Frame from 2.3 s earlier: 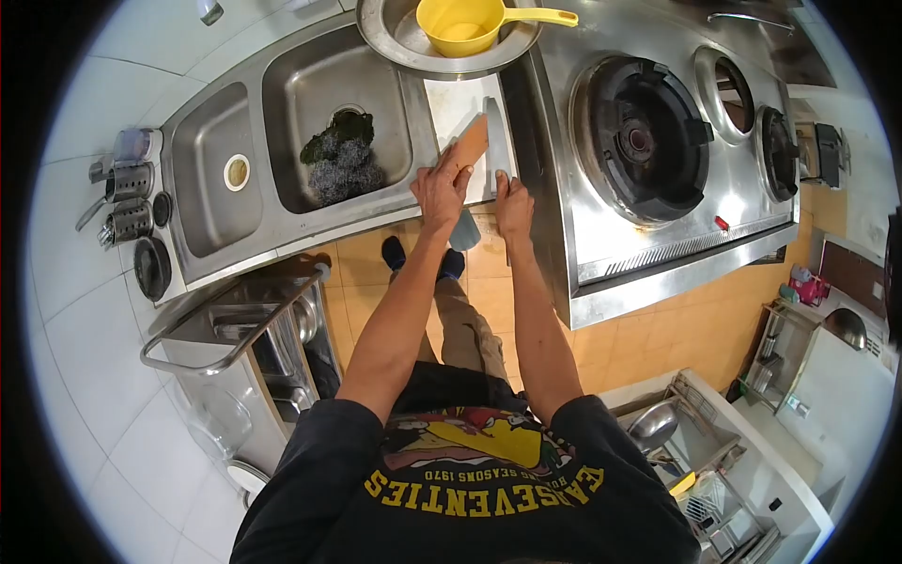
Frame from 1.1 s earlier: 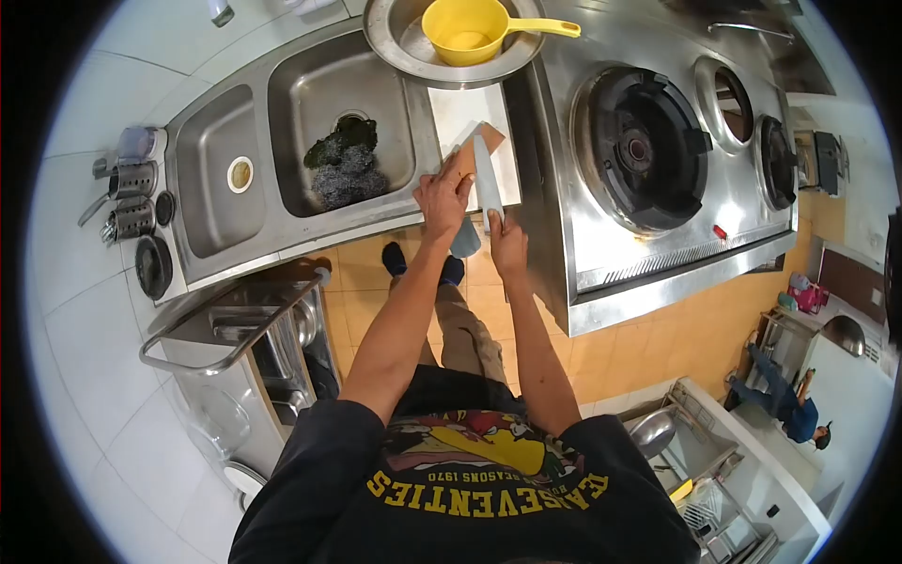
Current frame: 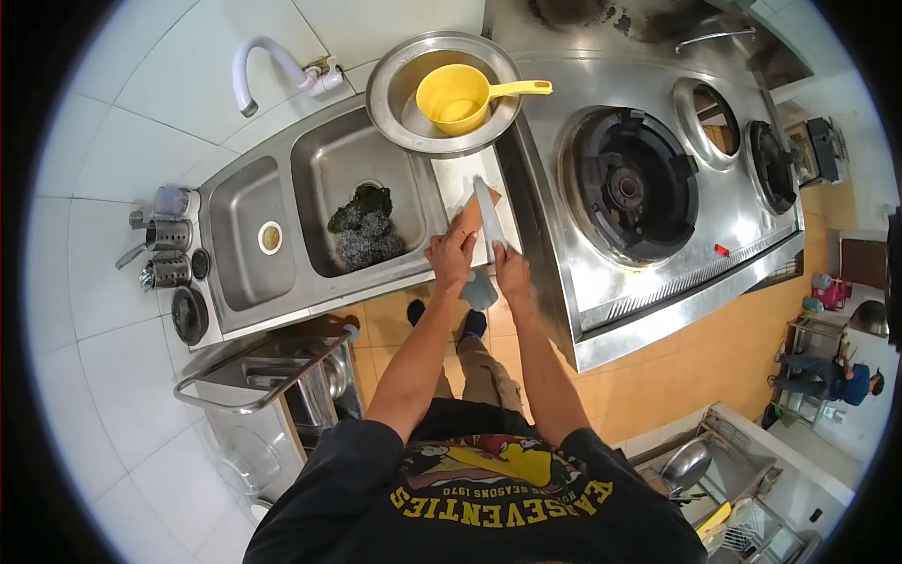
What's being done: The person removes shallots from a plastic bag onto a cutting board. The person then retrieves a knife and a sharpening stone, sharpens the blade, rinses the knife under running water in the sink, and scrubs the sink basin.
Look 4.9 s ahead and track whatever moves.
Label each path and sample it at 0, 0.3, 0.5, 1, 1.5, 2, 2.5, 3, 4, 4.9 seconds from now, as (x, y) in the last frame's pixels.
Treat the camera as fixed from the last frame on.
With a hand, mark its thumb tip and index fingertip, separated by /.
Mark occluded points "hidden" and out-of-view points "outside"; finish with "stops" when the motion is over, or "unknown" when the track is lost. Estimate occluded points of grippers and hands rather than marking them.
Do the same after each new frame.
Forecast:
steel kitchen knife: (495, 235) (497, 255) (496, 232) (497, 226) (500, 230) (500, 227) (499, 230) (497, 236) (498, 245) (512, 260)
right hand: (496, 243)/(502, 256) (499, 265)/(505, 273) (501, 238)/(505, 249) (500, 236)/(504, 250) (502, 236)/(509, 248) (500, 230)/(508, 249) (502, 238)/(507, 253) (500, 245)/(506, 258) (501, 254)/(507, 270) (514, 263)/(514, 290)

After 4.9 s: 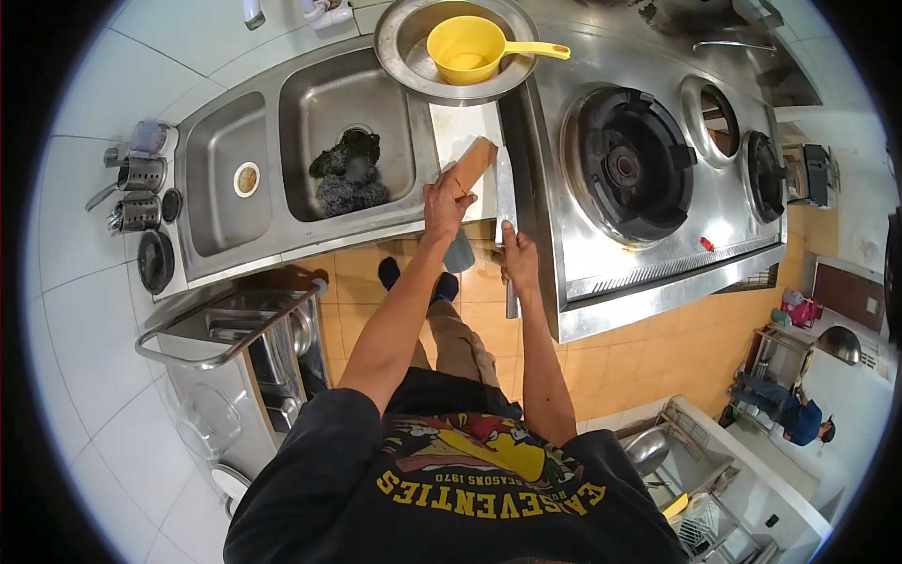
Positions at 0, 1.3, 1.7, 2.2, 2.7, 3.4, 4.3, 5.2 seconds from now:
steel kitchen knife: (506, 219) (506, 228) (508, 226) (413, 198) (329, 163) (313, 130) (339, 124) (354, 137)
left hand: (475, 198)/(456, 163) (470, 208)/(476, 175) (473, 193)/(470, 167) (360, 158)/(372, 151) (303, 119)/(310, 118) (300, 90)/(304, 93) (322, 96)/(324, 100) (318, 94)/(324, 99)
right hand: (508, 222)/(504, 251) (505, 236)/(503, 255) (508, 233)/(508, 254) (412, 186)/(408, 213) (345, 156)/(323, 185) (343, 3)/outside (347, 137)/(351, 153) (358, 149)/(368, 156)

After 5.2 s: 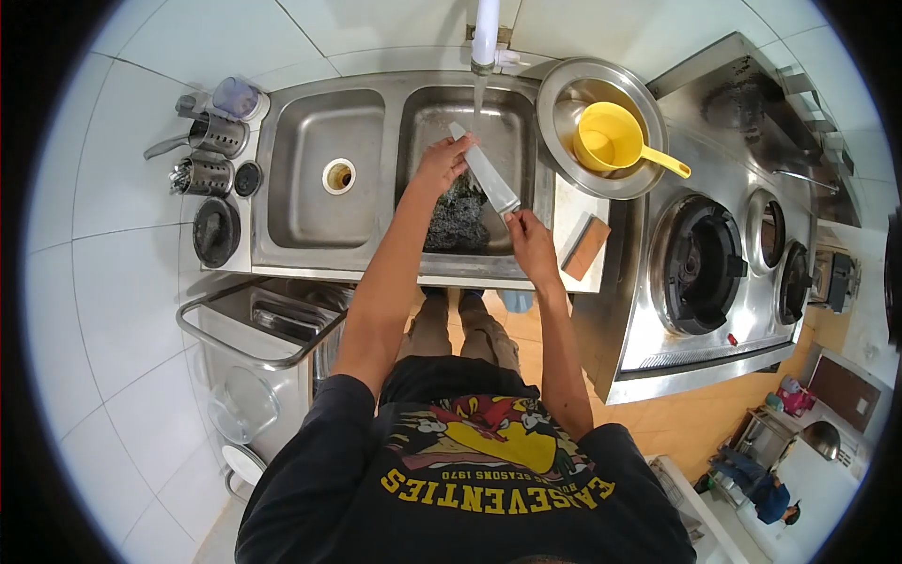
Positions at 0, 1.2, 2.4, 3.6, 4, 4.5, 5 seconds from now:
steel kitchen knife: (500, 196) (461, 158) (401, 149) (341, 209) (319, 233) (295, 236) (251, 234)
orange sharpening stone: (585, 248) (585, 248) hidden (590, 242) (594, 242) (500, 232) (351, 178)
left hand: (468, 134)/(468, 139) (467, 140)/(458, 145) (405, 138)/(406, 144) (328, 198)/(334, 197) (302, 225)/(307, 221) (274, 232)/(283, 227) (240, 230)/(251, 226)
right hand: (510, 216)/(513, 222) (477, 121)/(473, 123) (523, 46)/(522, 44) (575, 248)/(607, 244) (580, 247)/(609, 245) (492, 249)/(517, 223) (350, 193)/(366, 163)

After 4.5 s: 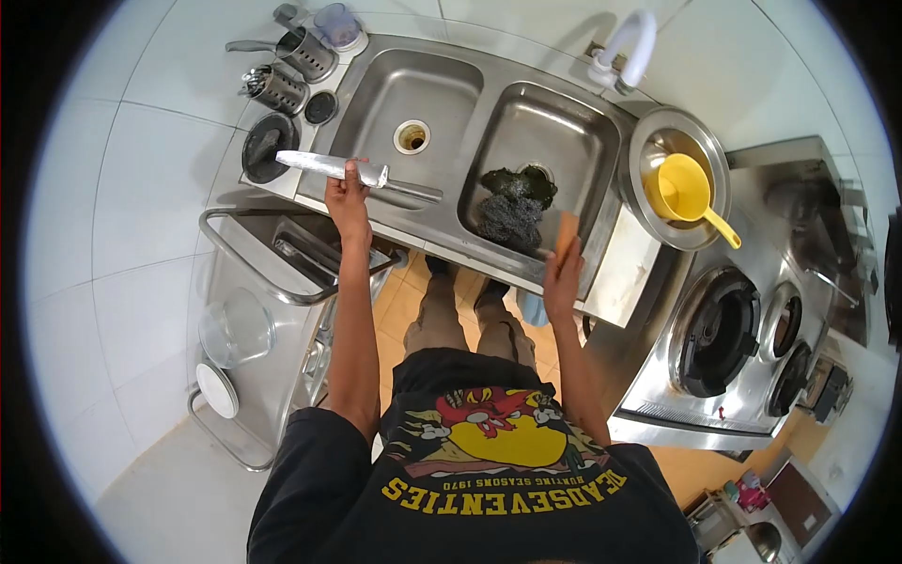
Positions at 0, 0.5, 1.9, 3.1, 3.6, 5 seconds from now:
steel kitchen knife: (366, 175) (317, 159) (308, 164) (397, 188) (527, 264) (376, 204)
orange sharpening stone: (564, 241) (432, 139) (435, 116) stops
left hand: (349, 163)/(356, 162) (307, 151)/(318, 151) (304, 157)/(312, 159) (379, 170)/(385, 167) (429, 200)/(437, 197) (322, 177)/(327, 187)
right hand: (551, 255)/(580, 239) (431, 155)/(455, 132) (426, 153)/(449, 120) (427, 228)/(437, 213) (545, 307)/(553, 295) (499, 230)/(508, 180)

